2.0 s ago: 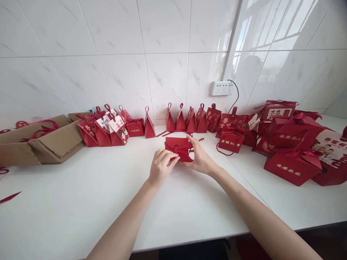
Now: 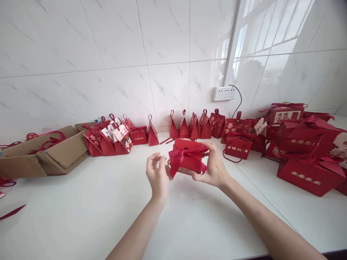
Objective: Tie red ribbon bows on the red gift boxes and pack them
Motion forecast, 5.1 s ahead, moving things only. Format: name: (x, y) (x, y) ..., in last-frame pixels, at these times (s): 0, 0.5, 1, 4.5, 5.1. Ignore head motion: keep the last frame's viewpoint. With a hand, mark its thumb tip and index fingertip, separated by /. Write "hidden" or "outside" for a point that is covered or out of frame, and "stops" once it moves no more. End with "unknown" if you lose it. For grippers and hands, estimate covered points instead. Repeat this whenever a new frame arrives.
red gift box with ribbon bow and gold rope handles: (188, 157) (248, 159) hidden hidden hidden
right hand: (189, 169)/(200, 142) (267, 151)/(228, 164) unknown

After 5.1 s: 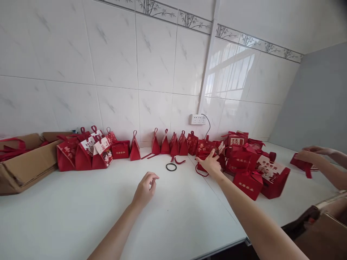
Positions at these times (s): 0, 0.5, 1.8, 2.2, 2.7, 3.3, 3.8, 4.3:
red gift box with ribbon bow, gold emblem and red cord handles: (203, 163) (171, 165) (163, 175) (162, 173) (160, 183) (159, 182) (166, 198) (163, 199)
left hand: (154, 180)/(159, 180) (147, 169)/(149, 167) (155, 170)/(152, 171) (152, 168)/(150, 174) (131, 166)/(130, 171) (154, 172)/(153, 169) (159, 173)/(156, 176) (157, 182)/(148, 194)
right hand: (198, 156)/(215, 150) (176, 178)/(179, 152) (169, 182)/(171, 171) (168, 182)/(172, 172) (188, 160)/(195, 169) (170, 172)/(172, 176) (184, 176)/(191, 180) (175, 186)/(182, 194)

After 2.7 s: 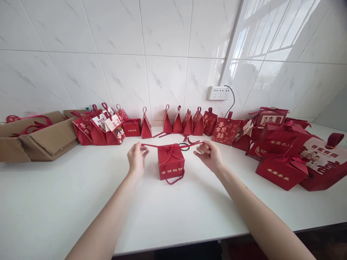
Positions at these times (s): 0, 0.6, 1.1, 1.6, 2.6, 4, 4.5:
red gift box with ribbon bow, gold emblem and red cord handles: (171, 161) (169, 160) (176, 176) (173, 177) (175, 178) (175, 179) (179, 178)
left hand: (139, 143)/(139, 148) (163, 151)/(162, 148) (168, 152)/(165, 155) (166, 161)/(156, 172) (162, 171)/(151, 171) (184, 148)/(181, 147) (177, 159)/(175, 165)
right hand: (204, 139)/(211, 151) (181, 151)/(184, 156) (198, 158)/(205, 162) (186, 167)/(194, 176) (193, 166)/(198, 173) (179, 161)/(177, 164) (180, 156)/(179, 158)

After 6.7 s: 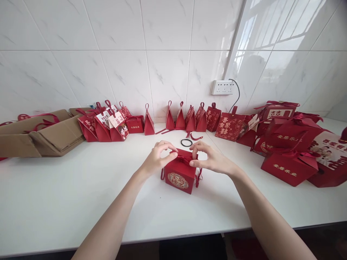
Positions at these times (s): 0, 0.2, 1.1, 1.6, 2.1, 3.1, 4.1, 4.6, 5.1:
red gift box with ribbon bow, gold emblem and red cord handles: (181, 172) (181, 171) (181, 174) (182, 176) (182, 180) stops
left hand: (176, 153)/(176, 154) (176, 153)/(174, 156) (173, 155)/(168, 160) (176, 163)/(168, 167) (176, 168)/(167, 173) (170, 168)/(161, 170) (169, 172)/(160, 171) (169, 173)/(160, 172) (169, 172)/(162, 173)
right hand: (188, 161)/(195, 161) (189, 160)/(194, 165) (194, 166)/(197, 172) (190, 150)/(192, 157) (172, 166)/(176, 164) (186, 168)/(193, 175) (181, 151)/(192, 156) (175, 154)/(183, 158) (190, 173)/(189, 176)

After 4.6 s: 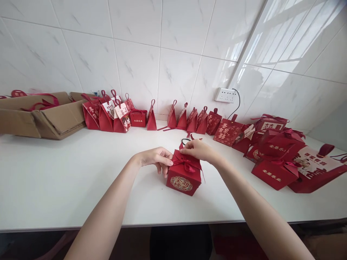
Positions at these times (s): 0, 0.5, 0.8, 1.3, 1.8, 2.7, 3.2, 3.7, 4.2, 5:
red gift box with ribbon bow, gold emblem and red cord handles: (184, 173) (184, 173) (184, 173) (184, 179) (192, 179) (181, 179) (181, 158) (187, 149) (188, 148) (185, 151)
left hand: (175, 166)/(165, 164) (175, 165)/(167, 166) (174, 165)/(167, 165) (174, 164)/(166, 164) (188, 159)/(186, 160) (178, 160)/(183, 154) (174, 140)/(174, 140) (177, 143)/(175, 147) (181, 148)/(175, 153) (183, 152)/(175, 135)
right hand: (180, 149)/(187, 154) (194, 168)/(193, 170) (207, 168)/(197, 170) (207, 176)/(202, 181) (186, 154)/(192, 159) (193, 186)/(184, 153) (182, 169)/(188, 139) (186, 161)/(199, 136) (186, 161)/(199, 136) (186, 162)/(196, 137)

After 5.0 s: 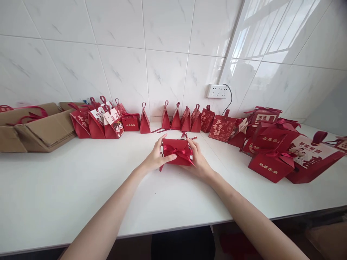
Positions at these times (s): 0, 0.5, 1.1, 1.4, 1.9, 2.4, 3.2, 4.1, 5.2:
left hand: (175, 154)/(167, 137) (175, 151)/(166, 138) (175, 151)/(166, 139) (175, 152)/(167, 139) (171, 147)/(167, 153) (179, 161)/(174, 163) (174, 152)/(171, 154) (175, 149)/(172, 154) (175, 147)/(172, 151)
right hand: (179, 163)/(187, 137) (191, 149)/(192, 161) (184, 167)/(192, 172) (189, 151)/(194, 161) (189, 150)/(196, 155) (189, 156)/(196, 158) (188, 155)/(191, 157) (191, 149)/(191, 151) (190, 150)/(192, 153)

